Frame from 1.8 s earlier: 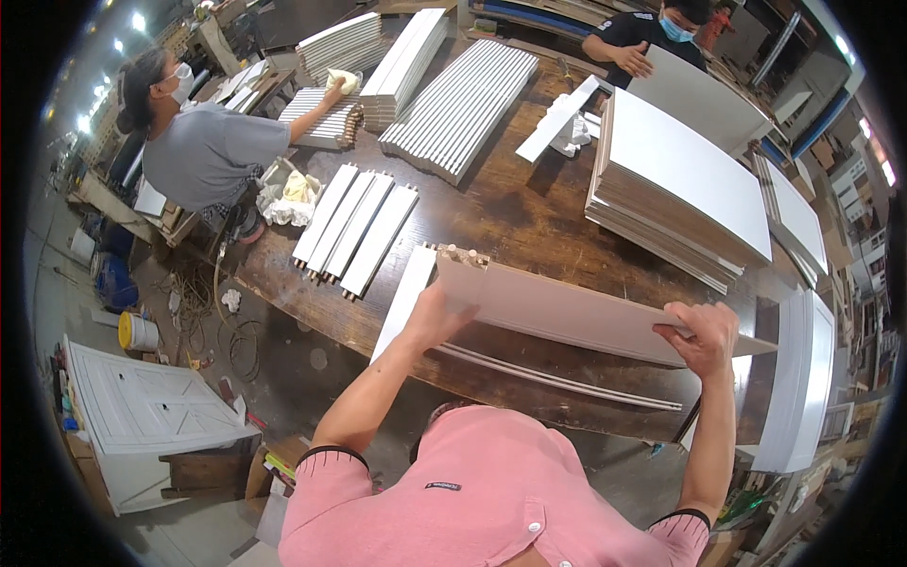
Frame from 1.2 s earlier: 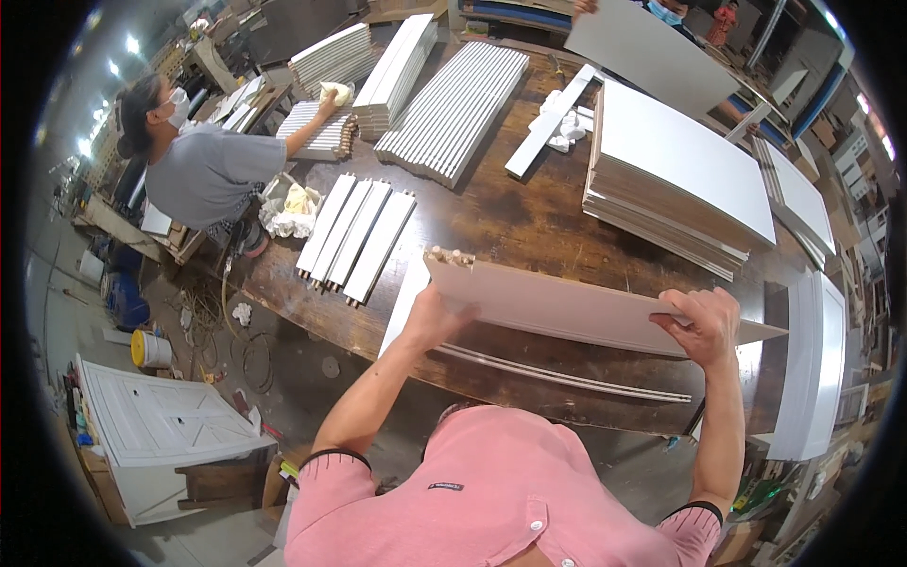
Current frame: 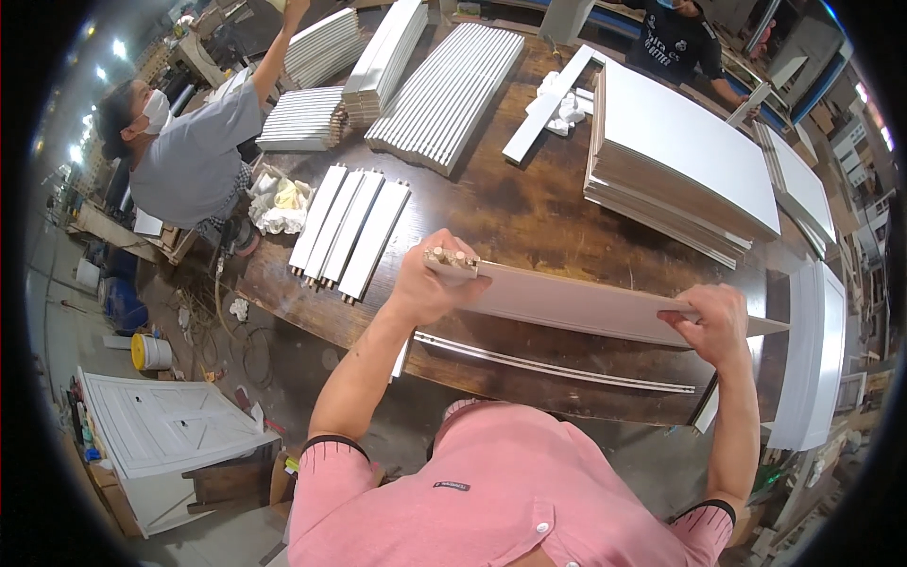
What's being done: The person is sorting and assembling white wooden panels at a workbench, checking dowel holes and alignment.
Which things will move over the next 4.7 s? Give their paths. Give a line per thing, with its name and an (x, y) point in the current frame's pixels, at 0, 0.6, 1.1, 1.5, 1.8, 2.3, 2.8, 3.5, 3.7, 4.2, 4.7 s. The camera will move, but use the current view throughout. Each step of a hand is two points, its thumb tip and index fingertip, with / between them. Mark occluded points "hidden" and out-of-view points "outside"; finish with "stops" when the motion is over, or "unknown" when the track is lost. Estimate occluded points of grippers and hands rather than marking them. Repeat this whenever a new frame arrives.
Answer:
white flat panel: (581, 305) (568, 294) (579, 299) (587, 288) (598, 300) (582, 309) (564, 324) (592, 294) (607, 301) (631, 317) (625, 312)
short white doweled rail: (449, 274) (445, 272) (425, 266) (436, 259) (415, 261) (399, 263) (385, 269) (402, 240) (428, 248) (475, 265) (481, 254)
short white doweled rail: (706, 405) (706, 405) (706, 405) (706, 405) (706, 405) (706, 405) (706, 405) (720, 377) (728, 389) (783, 371) (779, 338)
left hand: (487, 284)/(461, 265) (427, 245)/(458, 247) (417, 260)/(428, 249) (477, 299)/(447, 268) (469, 301)/(447, 271) (386, 260)/(410, 245) (418, 247)/(419, 263) (362, 213)/(391, 196) (379, 190)/(384, 168) (460, 218)/(417, 184) (469, 196)/(436, 169)
right hand: (665, 314)/(682, 307) (661, 304)/(679, 294) (662, 305)/(681, 288) (726, 310)/(749, 299) (725, 318)/(746, 305) (783, 315)/(754, 288) (756, 316)/(738, 284) (711, 379)/(728, 377) (728, 386)/(736, 379) (794, 371)/(784, 361) (784, 339)/(770, 334)

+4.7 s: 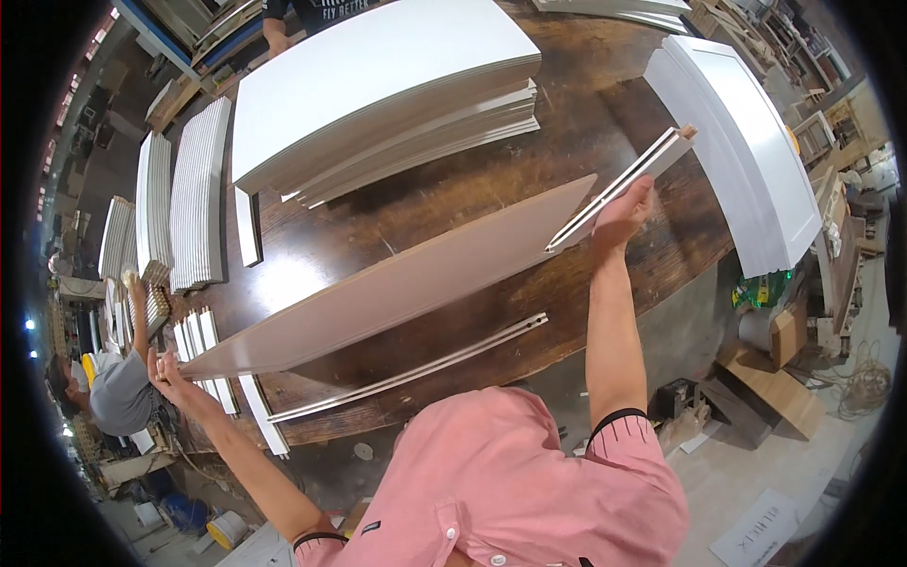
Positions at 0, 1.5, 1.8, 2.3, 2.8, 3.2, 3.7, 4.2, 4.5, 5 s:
white flat panel: (404, 288) (398, 281) (393, 283) (390, 289) (404, 271) (389, 241) (395, 247) (406, 275) (412, 292) (409, 299)
short white doweled rail: (213, 366) (204, 362) (207, 361) (203, 368) (208, 363) (201, 358) (199, 353) (214, 367) (212, 380) (217, 384)
short white doweled rail: (624, 189) (587, 207) (589, 202) (588, 199) (577, 200) (546, 186) (551, 196) (589, 203) (615, 214) (638, 202)
left hand: (162, 355)/(151, 346) (163, 346)/(155, 337) (166, 346)/(158, 338) (170, 351)/(162, 341) (171, 348)/(164, 340) (159, 340)/(155, 333) (165, 332)/(159, 327) (176, 354)/(166, 344) (184, 363)/(170, 354) (196, 370)/(178, 362)
right hand: (647, 175)/(621, 180) (596, 206)/(580, 188) (592, 202)/(576, 185) (597, 208)/(577, 188) (627, 204)/(614, 187) unknown

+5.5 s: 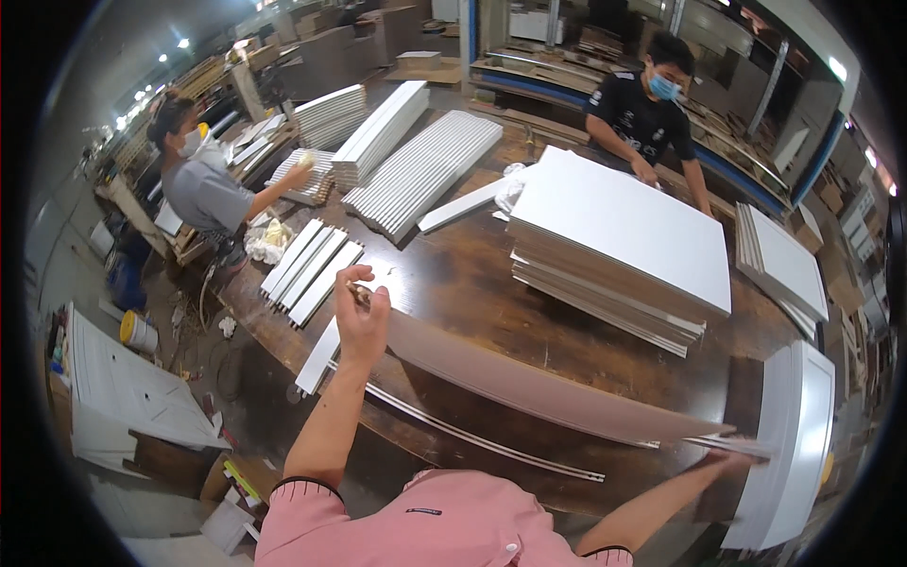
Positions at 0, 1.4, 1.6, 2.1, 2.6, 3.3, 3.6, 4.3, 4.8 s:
white flat panel: (524, 390) (619, 292) (575, 301) (565, 308) stops
short white doweled rail: (374, 315) (391, 325) (391, 330) (391, 319) (367, 331) (391, 317) (386, 308) (304, 332) (322, 343)
short white doweled rail: (727, 447) (677, 433) stops
long white grooved stile: hidden (516, 408) (516, 408) (516, 408) (503, 403) (501, 393) (494, 394) (508, 397) (515, 402)
left hand: (379, 290)/(367, 271) (352, 284)/(374, 278) (350, 286)/(370, 282) (363, 276)/(377, 263) (396, 330)/(368, 309) (413, 319)/(393, 300) (389, 314)/(379, 300) (255, 293)/(276, 266) (314, 310)/(328, 298)
right hand: (762, 446)/(759, 439) (738, 374)/(765, 376) (671, 316)/(688, 297) (566, 398)/(578, 379) (483, 395)/(495, 363) (468, 387)/(483, 349) (465, 387)/(479, 348) (478, 386)/(495, 359) (459, 432)/(472, 415)

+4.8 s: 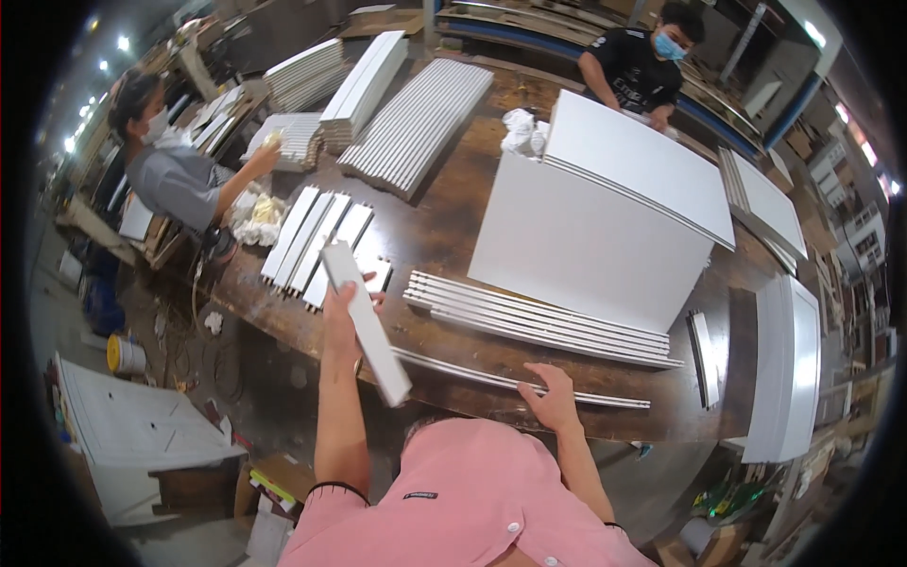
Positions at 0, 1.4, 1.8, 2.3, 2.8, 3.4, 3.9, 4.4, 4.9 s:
white flat panel: (588, 248) (588, 248) (584, 242) (609, 251) (815, 240) (796, 429) (781, 418) (789, 329) (775, 236)
white flat panel: (645, 163) (645, 163) (645, 163) (645, 163) (645, 163) (645, 163) (641, 186) (459, 114) (567, 155)
short white doweled rail: (366, 323) (450, 379) (457, 375) stops
left hand: (354, 287)/(361, 270) (489, 396)/(500, 365) (496, 391)/(506, 362) (499, 393)/(508, 365) (498, 391)/(508, 359) (554, 194)/(558, 161) (527, 220)/(542, 208) outside (621, 56)/(603, 33)
right hand: (521, 385)/(529, 365) (555, 207)/(558, 163) (527, 203)/(524, 161) (563, 177)/(564, 157) unknown

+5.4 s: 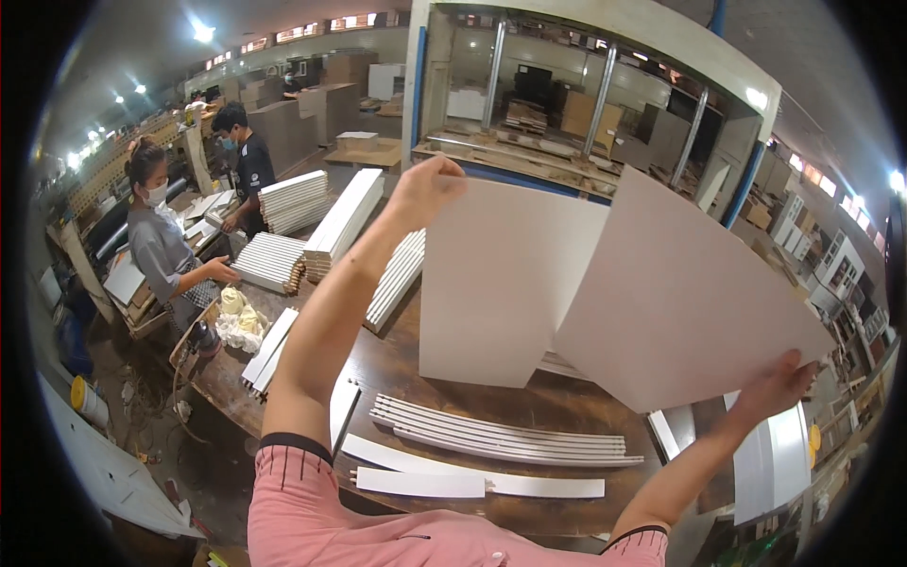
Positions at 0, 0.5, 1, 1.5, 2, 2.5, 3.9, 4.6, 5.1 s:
white flat panel: (680, 298) (548, 307) (506, 279) stops
white flat panel: (499, 276) (494, 205) (496, 274) (501, 273) (505, 279) stops
left hand: (464, 188)/(460, 172) (431, 182)/(453, 196) (454, 215)/(456, 208) (454, 230)/(450, 223) (450, 236)/(446, 229) (449, 238)/(447, 233) (526, 194)/(520, 189) stops
right hand: (804, 355)/(809, 339) (668, 283)/(666, 279) (565, 285)/(589, 269) (549, 290)/(562, 280) (548, 295)/(559, 284) stops

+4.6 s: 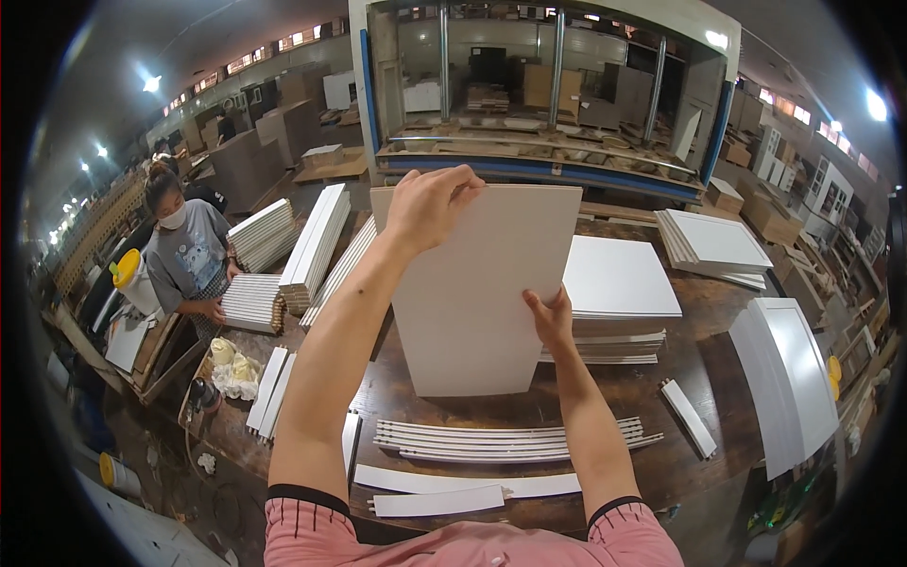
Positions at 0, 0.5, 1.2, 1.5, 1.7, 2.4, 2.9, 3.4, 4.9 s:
white flat panel: (478, 291) (477, 291) (518, 306) (756, 349) (771, 432) outside outside hidden hidden
white flat panel: (478, 288) (477, 288) (476, 290) (464, 270) (440, 196) (573, 277) (574, 271) (573, 275) (554, 299)
left hand: (476, 188)/(471, 187) (474, 193)/(473, 187) (402, 315)/(414, 316) (398, 311)/(397, 299) (391, 269)/(390, 256) (517, 297)/(515, 295) (512, 280)/(517, 284) (520, 289)/(524, 293) (441, 514)/(431, 488)
right hand: (525, 290)/(535, 275) (530, 292)/(536, 280) (611, 325)/(611, 319) (791, 425)/(789, 400) (780, 519)/(783, 496) outside outside outside (558, 478)/(556, 471)

